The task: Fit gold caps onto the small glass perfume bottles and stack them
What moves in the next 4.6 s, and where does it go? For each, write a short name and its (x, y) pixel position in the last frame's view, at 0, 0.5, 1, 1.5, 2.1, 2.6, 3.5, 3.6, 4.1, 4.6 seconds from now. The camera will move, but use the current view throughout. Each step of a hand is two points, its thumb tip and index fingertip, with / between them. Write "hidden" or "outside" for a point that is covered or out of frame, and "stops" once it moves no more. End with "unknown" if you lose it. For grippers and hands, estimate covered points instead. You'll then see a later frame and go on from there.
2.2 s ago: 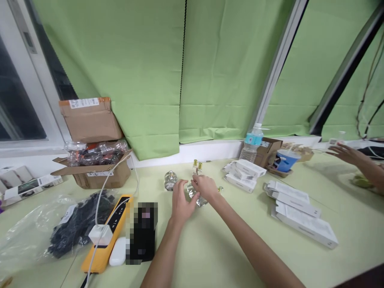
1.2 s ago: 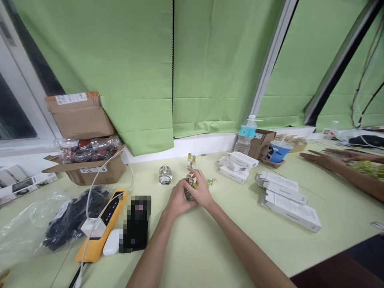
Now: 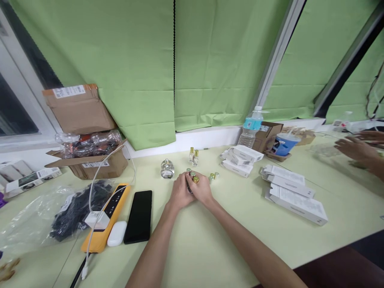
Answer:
right hand: (189, 175)/(191, 183) (189, 174)/(190, 181) (189, 174)/(188, 176) (192, 176)/(189, 168) (191, 175)/(187, 169) (192, 176)/(189, 168) (191, 175)/(188, 169) (191, 176)/(189, 174) stops

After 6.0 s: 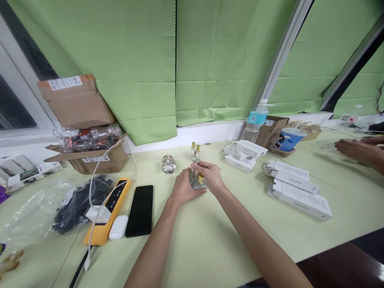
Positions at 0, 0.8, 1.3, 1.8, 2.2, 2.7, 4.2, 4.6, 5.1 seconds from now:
silver spray nozzle: (196, 164) (214, 155) (206, 176) (208, 181) (209, 181) (210, 179) hidden hidden hidden
right hand: (193, 165)/(194, 167) (215, 154)/(214, 152) (204, 180)/(205, 181) (206, 183)/(207, 186) (207, 183)/(209, 183) (209, 181)/(214, 185) (198, 179)/(199, 181) (198, 179)/(200, 181) (199, 178)/(198, 178)

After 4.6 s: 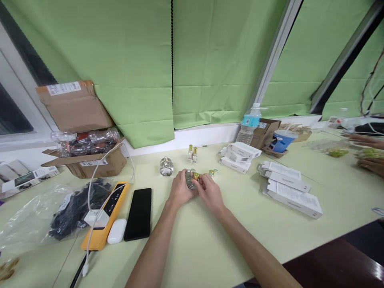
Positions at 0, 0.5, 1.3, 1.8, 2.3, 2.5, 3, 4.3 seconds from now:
gold cap: (196, 176) (197, 176) (195, 176) (195, 175) (195, 175) (195, 175) (194, 174) (209, 181)
right hand: (195, 181)/(197, 183) (196, 180)/(195, 180) (196, 180)/(194, 173) (195, 180)/(195, 174) (195, 180)/(195, 174) (195, 180)/(195, 175) (195, 180)/(195, 175) (206, 184)/(207, 180)

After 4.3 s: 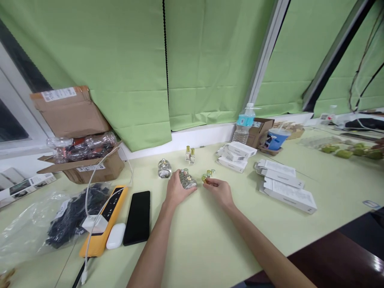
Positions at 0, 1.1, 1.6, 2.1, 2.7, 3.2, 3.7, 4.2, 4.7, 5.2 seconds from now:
left hand: (196, 188)/(182, 170) (194, 191)/(182, 169) (197, 196)/(186, 171) (194, 200)/(188, 172) (196, 200)/(187, 173) (195, 200)/(187, 173) (195, 201)/(188, 174) (195, 200)/(188, 174) stops
right hand: (204, 184)/(205, 181) (204, 184)/(206, 180) (194, 184)/(191, 179) (193, 184)/(189, 179) (192, 183)/(189, 182) (194, 182)/(192, 182) (192, 183)/(190, 185) (193, 183)/(194, 184) (194, 183)/(196, 184) (196, 183)/(199, 186)

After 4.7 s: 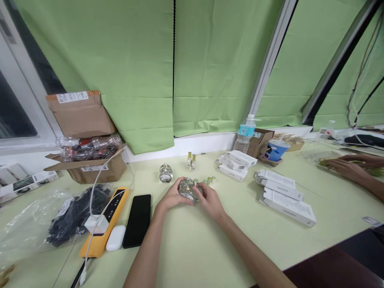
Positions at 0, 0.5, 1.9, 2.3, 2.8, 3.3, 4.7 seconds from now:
left hand: (194, 205)/(188, 180) (193, 204)/(188, 181) (193, 197)/(184, 180) (195, 203)/(187, 181) (195, 203)/(186, 179) (195, 202)/(186, 180) (197, 198)/(188, 184)
right hand: (195, 189)/(196, 191) (197, 189)/(199, 192) (197, 193)/(202, 199) (196, 191)/(192, 191) (192, 192)/(187, 185) (188, 194)/(189, 181) (193, 189)/(192, 189)

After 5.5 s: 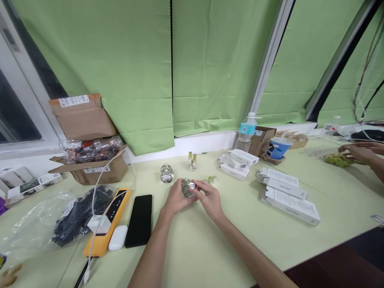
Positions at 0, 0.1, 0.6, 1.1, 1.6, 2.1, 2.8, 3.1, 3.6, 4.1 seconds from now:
round glass perfume bottle: (187, 189) (187, 188) (188, 188) (176, 185) (171, 181) stops
round glass perfume bottle: hidden hidden (192, 195) (180, 191) (176, 187) (173, 185) stops
silver spray nozzle: (192, 186) (191, 186) (202, 183) (208, 191) (207, 186) hidden hidden hidden hidden hidden
small gold-capped glass bottles: (192, 161) (192, 161) (192, 161) (192, 161) (192, 161) (192, 161) (191, 160) (191, 162) (191, 185) (187, 193)
left hand: (197, 197)/(189, 183) (197, 197)/(189, 183) (196, 197)/(186, 181) (185, 196)/(174, 178) (179, 191)/(167, 174) (178, 187)/(163, 172) (201, 195)/(203, 195) (197, 191)/(199, 189) (198, 194)/(187, 176) (196, 203)/(194, 191)
right hand: (192, 189)/(191, 182) (192, 189)/(191, 182) (201, 187)/(201, 182) (206, 194)/(208, 196) (207, 190)/(219, 181) (209, 182)/(217, 173) (188, 155)/(193, 155) (189, 157)/(192, 158) (188, 179)/(192, 182) (185, 189)/(186, 186)

